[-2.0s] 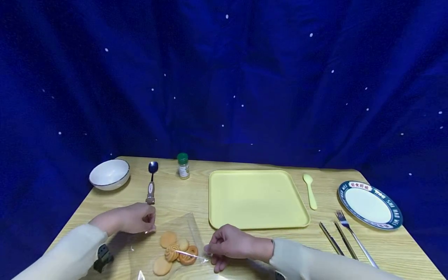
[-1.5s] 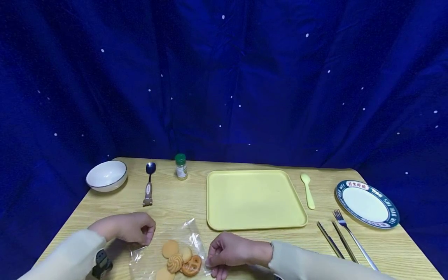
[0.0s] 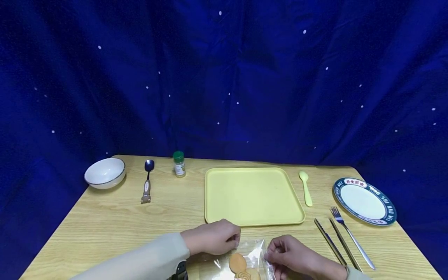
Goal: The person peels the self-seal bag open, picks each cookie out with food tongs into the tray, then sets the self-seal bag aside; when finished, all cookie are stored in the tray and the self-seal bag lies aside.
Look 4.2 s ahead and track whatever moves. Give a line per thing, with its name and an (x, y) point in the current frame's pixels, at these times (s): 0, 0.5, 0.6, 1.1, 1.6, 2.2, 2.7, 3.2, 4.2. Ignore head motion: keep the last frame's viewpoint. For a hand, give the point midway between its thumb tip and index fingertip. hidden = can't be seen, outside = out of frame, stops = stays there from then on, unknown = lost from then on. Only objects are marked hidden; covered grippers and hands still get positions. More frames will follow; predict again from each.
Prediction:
clear self-seal plastic bag: (234, 263) (241, 259) stops
swirl butter cookie: (243, 276) (245, 271) (245, 270) (245, 269) (245, 268) stops
plain round cookie: (237, 263) (241, 253) (242, 251) (241, 250) stops
small pale round cookie: (253, 275) (256, 270) (257, 268) (256, 267) (256, 265) stops
left hand: (236, 239) (246, 231) (246, 229) (246, 230) (246, 229) (243, 228) stops
right hand: (266, 255) (268, 240) (265, 231) (263, 230) (267, 229) (272, 227) (277, 247) (272, 257) (281, 264)

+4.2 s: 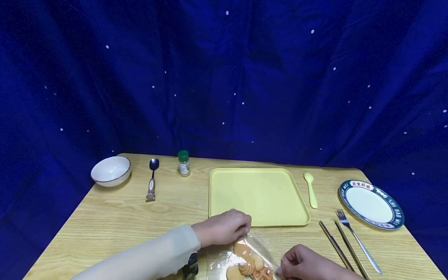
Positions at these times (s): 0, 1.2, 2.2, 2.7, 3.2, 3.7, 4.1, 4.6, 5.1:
metal food tongs: (347, 252) (347, 252) (347, 252) (347, 252) (347, 252) (346, 251) (344, 250) (338, 233) (325, 246)
left hand: (246, 227) (247, 227) (240, 249) (236, 250) (234, 240) stops
right hand: (285, 266) (286, 243) (273, 244) (273, 242) (282, 240) (341, 246) (342, 260) (337, 236) (332, 249)

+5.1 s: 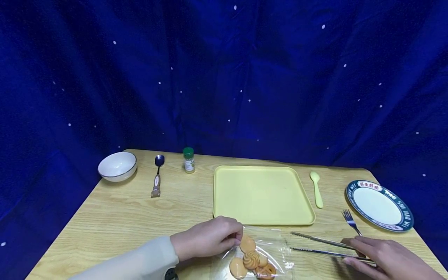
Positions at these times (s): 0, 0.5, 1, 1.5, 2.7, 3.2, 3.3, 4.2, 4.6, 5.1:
metal food tongs: (333, 248) (302, 256) (286, 257) (285, 257) (290, 196) (251, 181) (250, 181) (303, 206) (333, 248) (296, 247)
swirl butter cookie: (251, 260) (251, 260) (251, 259) (251, 259) (264, 186) (231, 174) stops
right hand: (338, 250) (312, 255) (298, 254) (299, 256) (300, 204) (259, 188) (258, 188) (310, 212) (342, 253) (309, 254)

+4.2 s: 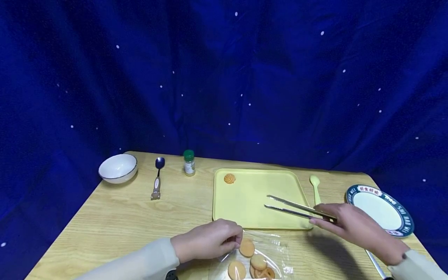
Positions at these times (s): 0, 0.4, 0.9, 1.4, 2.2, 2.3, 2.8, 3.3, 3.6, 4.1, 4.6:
metal food tongs: (302, 210) (333, 252) (296, 251) (282, 250) (327, 255) (338, 253) (307, 197) (278, 182) (276, 186) (280, 186) (324, 221)
plain round cookie: (246, 247) (246, 247) (246, 247) (246, 249) (287, 245) (299, 242) (276, 186) (257, 175) (253, 180) stops
right hand: (309, 216) (341, 258) (308, 258) (296, 254) (346, 266) (357, 264) (317, 207) (288, 192) (285, 194) (289, 196) (338, 229)

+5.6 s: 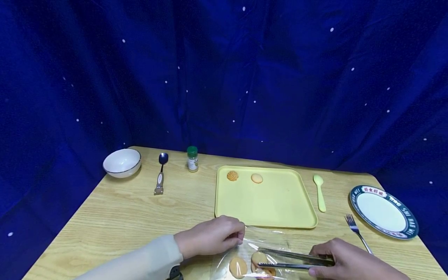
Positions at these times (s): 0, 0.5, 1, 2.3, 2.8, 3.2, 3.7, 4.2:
metal food tongs: (298, 261) (295, 261) (326, 254) (301, 189) (330, 221) (332, 260) (303, 268) (305, 265)
small pale round cookie: (259, 259) (258, 258) (286, 245) (279, 180) stops
right hand: (308, 264) (307, 265) (338, 261) (308, 198) (341, 231) (344, 265) (314, 267) (313, 265)

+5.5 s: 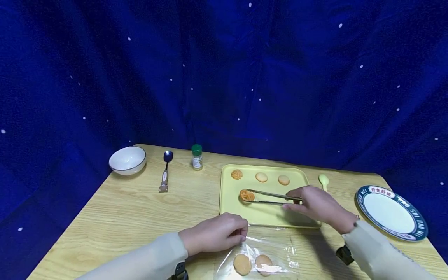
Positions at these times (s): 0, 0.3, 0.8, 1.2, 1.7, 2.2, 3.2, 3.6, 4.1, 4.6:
metal food tongs: (275, 198) (266, 199) (285, 199) (343, 234) (318, 260) (301, 265) (316, 256) (335, 217) (293, 199) (291, 209)
golden-brown round cookie: (264, 264) (264, 264) (264, 264) (264, 264) (264, 264) (263, 265) (278, 255) (296, 208) (268, 193) (267, 197)
right hand: (283, 201) (274, 201) (293, 204) (350, 239) (330, 265) (314, 269) (338, 264) (350, 228) (306, 208) (303, 215)

